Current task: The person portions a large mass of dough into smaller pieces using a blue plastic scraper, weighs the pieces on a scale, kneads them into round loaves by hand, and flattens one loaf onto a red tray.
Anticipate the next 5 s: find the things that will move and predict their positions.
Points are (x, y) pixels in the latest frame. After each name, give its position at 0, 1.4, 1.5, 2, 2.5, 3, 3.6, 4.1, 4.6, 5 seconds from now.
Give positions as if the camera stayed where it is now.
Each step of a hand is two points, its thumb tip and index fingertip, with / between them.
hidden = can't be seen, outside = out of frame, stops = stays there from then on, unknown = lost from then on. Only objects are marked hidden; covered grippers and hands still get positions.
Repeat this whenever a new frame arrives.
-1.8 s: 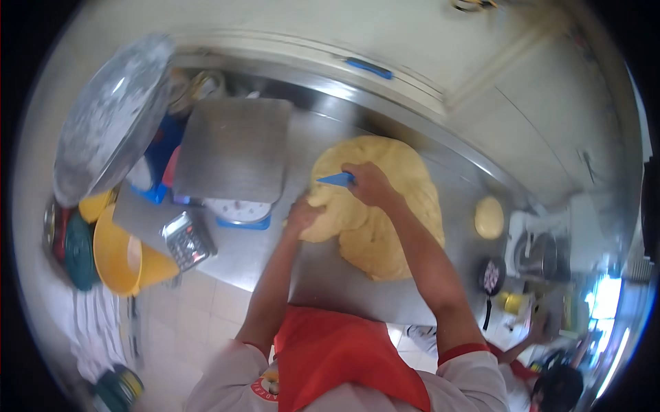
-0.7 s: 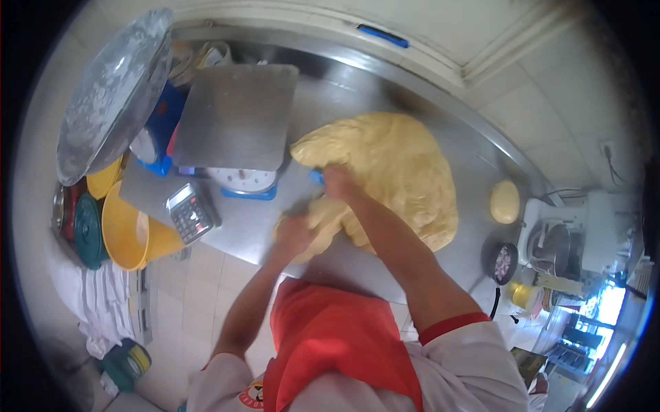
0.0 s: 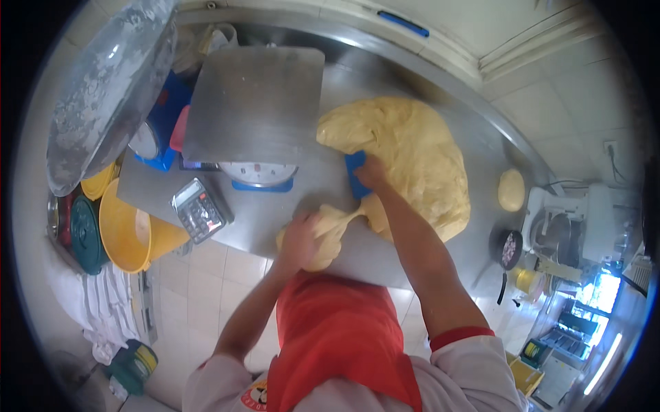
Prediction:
blue plastic dough scraper: (357, 173) (383, 275) (379, 275) (377, 268) (386, 226) (352, 200) (354, 209) (347, 210) stops
yellow dough portion: (322, 237) (257, 101) (252, 103) (241, 108) (241, 108) (241, 108) (239, 107) (243, 75) (404, 261) (481, 287)
left hand: (326, 236)/(319, 211) (255, 69)/(228, 36) (253, 71)/(214, 41) (250, 76)/(180, 35) (361, 197)/(353, 187) (349, 220)/(343, 212) (272, 115)/(264, 63) (235, 29)/(283, 30) (378, 243)/(375, 236) (465, 254)/(467, 251)
right hand: (354, 173)/(362, 169) (389, 271)/(388, 259) (385, 272)/(384, 259) (381, 266)/(381, 252) (387, 225)/(392, 216) (356, 213)/(361, 206) (354, 205)/(373, 191) (359, 202)/(424, 154) (436, 257)/(426, 233) (494, 304)/(507, 287)

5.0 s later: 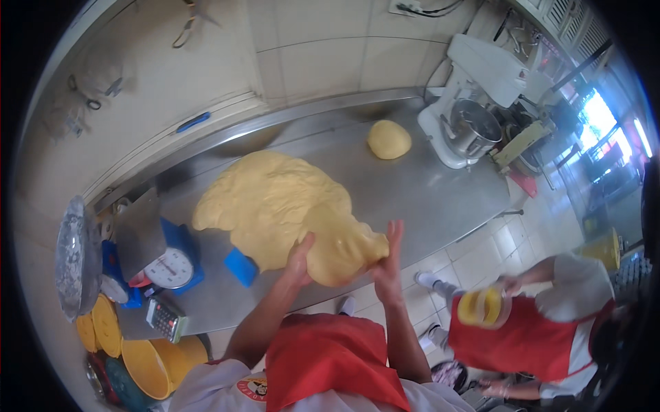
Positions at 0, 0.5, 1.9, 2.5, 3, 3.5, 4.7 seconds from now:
yellow dough portion: (340, 247) (386, 237) (401, 230) (404, 224) (403, 243) (420, 228) (425, 162)
left hand: (310, 232)/(329, 228) (378, 250)/(375, 245) (400, 240)/(384, 227) (400, 237)/(396, 222) (396, 225)/(392, 222) (412, 229)/(402, 219) (429, 162)/(422, 160)
right hand: (365, 252)/(384, 223) (391, 249)/(392, 236) (401, 250)/(404, 229) (398, 240)/(408, 223) (393, 246)/(399, 224) (427, 227)/(422, 223) (428, 175)/(434, 169)

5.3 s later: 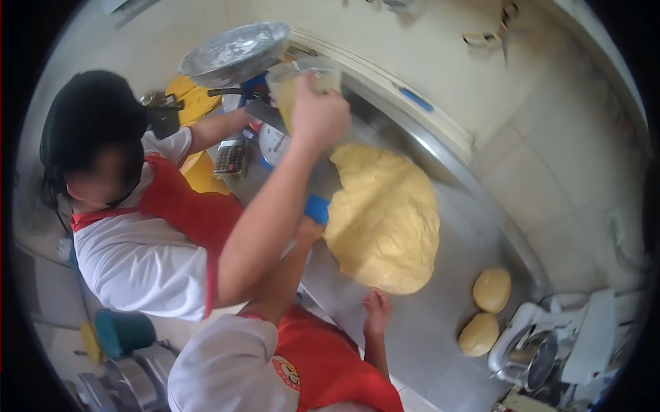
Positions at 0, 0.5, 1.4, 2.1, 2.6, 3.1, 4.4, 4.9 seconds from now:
blue plastic dough scraper: (317, 210) (317, 210) (388, 279) (413, 298) (413, 312) (404, 295) (418, 311) (421, 312)
left hand: (322, 225)/(300, 219) (341, 230)/(327, 220) (385, 202)/(384, 194) (330, 268)/(327, 264) (320, 262)/(314, 260) unknown
right hand: (373, 296)/(374, 291) (346, 285)/(343, 285) (386, 275)/(388, 270) (413, 294)/(418, 287) (420, 313)/(419, 307) (418, 300)/(415, 292) (425, 313)/(425, 306) (426, 312)/(427, 306)

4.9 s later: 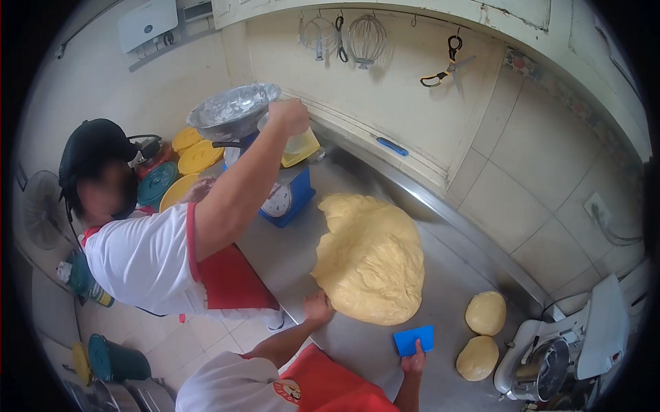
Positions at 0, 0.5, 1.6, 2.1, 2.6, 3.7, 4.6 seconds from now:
blue plastic dough scraper: (414, 341) (415, 340) (381, 365) (386, 348) (375, 351) (384, 350) (385, 350)
left hand: (328, 298)/(324, 294) (330, 299)/(326, 295) (454, 357)/(459, 348) (424, 392)/(434, 386) (350, 336)/(351, 327) (341, 233)/(337, 224) (305, 229)/(299, 219)
right hand: (418, 340)/(419, 335) (419, 340)/(420, 335) (389, 355)/(389, 347) (379, 359)/(381, 352) (376, 350)/(379, 344) (384, 346)/(386, 343) (386, 346)/(386, 344)

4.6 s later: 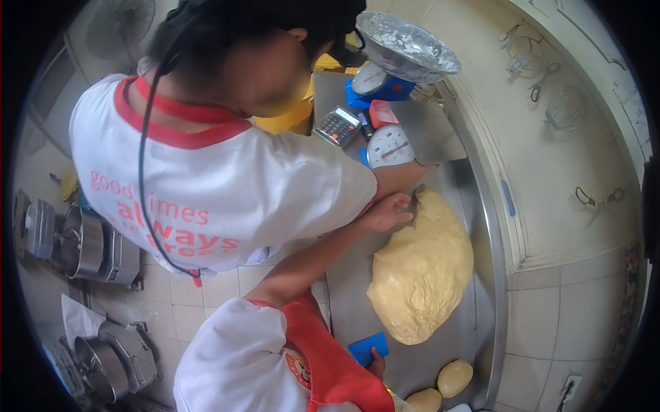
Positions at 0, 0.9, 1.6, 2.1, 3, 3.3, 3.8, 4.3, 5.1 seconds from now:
blue plastic dough scraper: (368, 349) (371, 351) (368, 355) (372, 345) (324, 273) (334, 248) (310, 262) (301, 276) (328, 281)
left hand: (410, 218)/(408, 201) (501, 183)/(496, 157) (338, 77)/(356, 104) (316, 78)/(350, 88) (274, 133)/(298, 146) (258, 156)/(271, 171) (252, 149)/(265, 159) (414, 135)/(426, 126) (266, 144)/(278, 145)
right hand: (373, 348)/(372, 344) (373, 352)/(372, 349) (374, 353)/(370, 352) (379, 346)/(373, 343) (329, 271)/(333, 279) (339, 248)/(344, 255) (309, 262)/(313, 269) (304, 277)/(308, 285) (331, 283)/(336, 290)

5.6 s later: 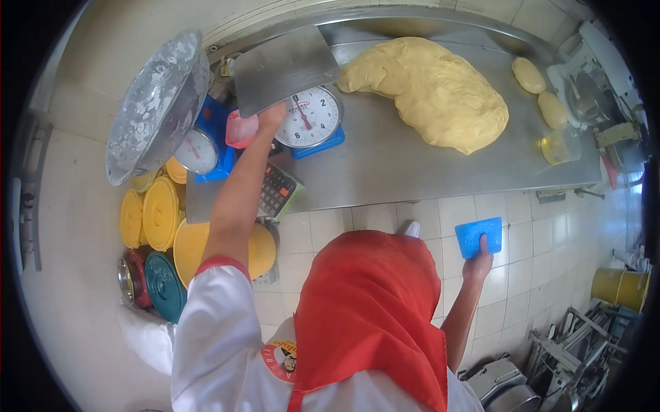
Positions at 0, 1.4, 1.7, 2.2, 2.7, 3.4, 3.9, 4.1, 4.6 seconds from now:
blue plastic dough scraper: (478, 237) (465, 225) (458, 211) (447, 100) (393, 137) (405, 126) (460, 131) (440, 135) (452, 168)
right hand: (485, 237)/(484, 231) (472, 222)/(472, 220) (464, 209)/(466, 205) (455, 104)/(453, 101) (407, 136)/(401, 137) (419, 126)/(417, 125) (463, 134)/(464, 132) (445, 143)/(447, 140) (449, 167)/(453, 167)

